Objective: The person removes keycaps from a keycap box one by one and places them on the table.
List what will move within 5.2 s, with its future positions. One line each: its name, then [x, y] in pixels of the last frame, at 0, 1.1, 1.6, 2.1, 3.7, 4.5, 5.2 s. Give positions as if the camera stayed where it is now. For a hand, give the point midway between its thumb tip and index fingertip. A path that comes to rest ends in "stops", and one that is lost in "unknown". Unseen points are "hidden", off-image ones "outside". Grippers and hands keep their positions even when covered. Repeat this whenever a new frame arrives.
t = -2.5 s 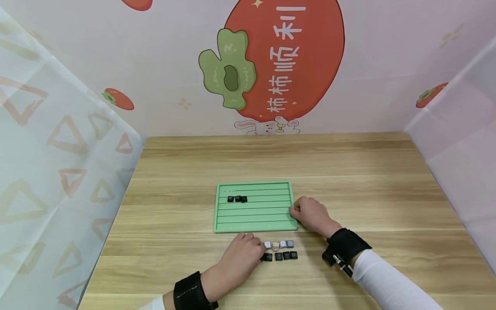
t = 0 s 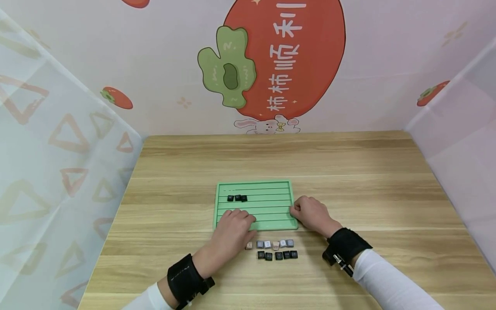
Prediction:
black keycap: [244, 198] [244, 198] [244, 198] [244, 198] [246, 196] [248, 203] [251, 210]
left hand: [252, 228] [243, 211] [242, 204] [241, 199] [241, 199] [242, 206] [245, 212]

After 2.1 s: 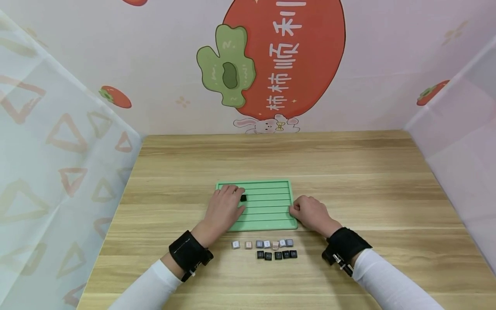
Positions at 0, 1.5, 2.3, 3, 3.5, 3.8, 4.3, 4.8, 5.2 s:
black keycap: [243, 198] [246, 196] [247, 202] [250, 210] [251, 215] [251, 218] [250, 221] [247, 224] [248, 232]
left hand: [241, 199] [240, 199] [241, 205] [245, 212] [245, 216] [246, 220] [244, 223] [242, 226] [243, 235]

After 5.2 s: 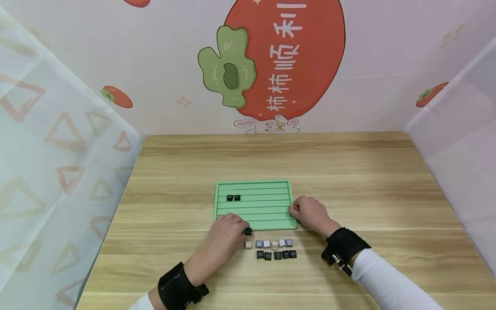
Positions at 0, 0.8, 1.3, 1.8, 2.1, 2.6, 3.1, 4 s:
black keycap: [248, 232] [250, 245] [250, 250] [251, 254] stops
left hand: [243, 234] [245, 247] [245, 252] [246, 257] [246, 259] [246, 258] [249, 253] [246, 230]

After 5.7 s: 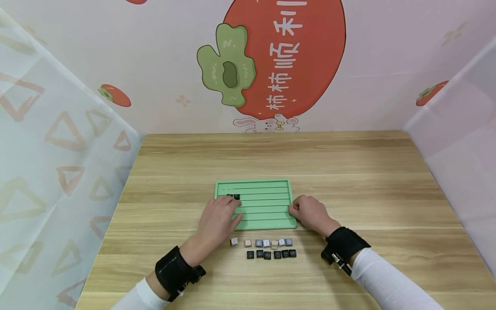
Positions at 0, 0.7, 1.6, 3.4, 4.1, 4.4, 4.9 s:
left hand: [238, 211] [233, 203] [231, 197] [231, 199] [230, 197] [230, 198] [230, 202]

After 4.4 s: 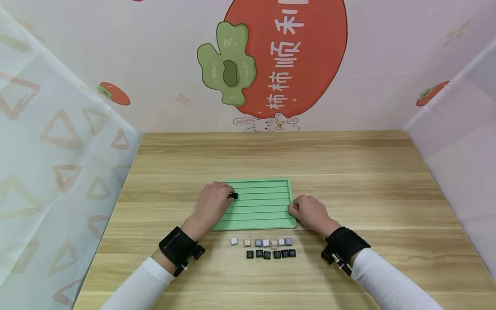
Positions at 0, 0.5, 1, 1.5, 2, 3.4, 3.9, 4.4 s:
black keycap: [235, 195] [235, 199] [234, 203] [233, 205] [232, 211] [234, 220] [236, 223] [237, 227]
left hand: [230, 198] [230, 202] [228, 205] [227, 208] [227, 213] [229, 223] [230, 226] [232, 230]

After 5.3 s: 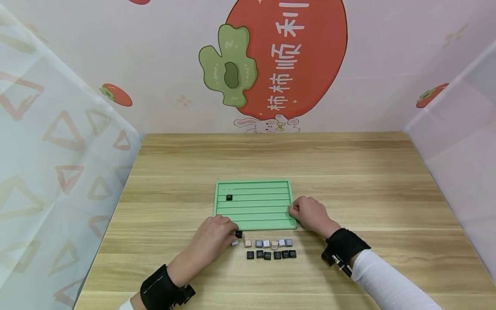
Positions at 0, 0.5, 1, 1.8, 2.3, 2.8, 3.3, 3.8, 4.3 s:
black keycap: [239, 234] [241, 243] [241, 249] [240, 256] stops
left hand: [234, 237] [236, 243] [235, 251] [236, 256] [235, 256] [235, 251] [235, 245] [236, 237] [236, 232]

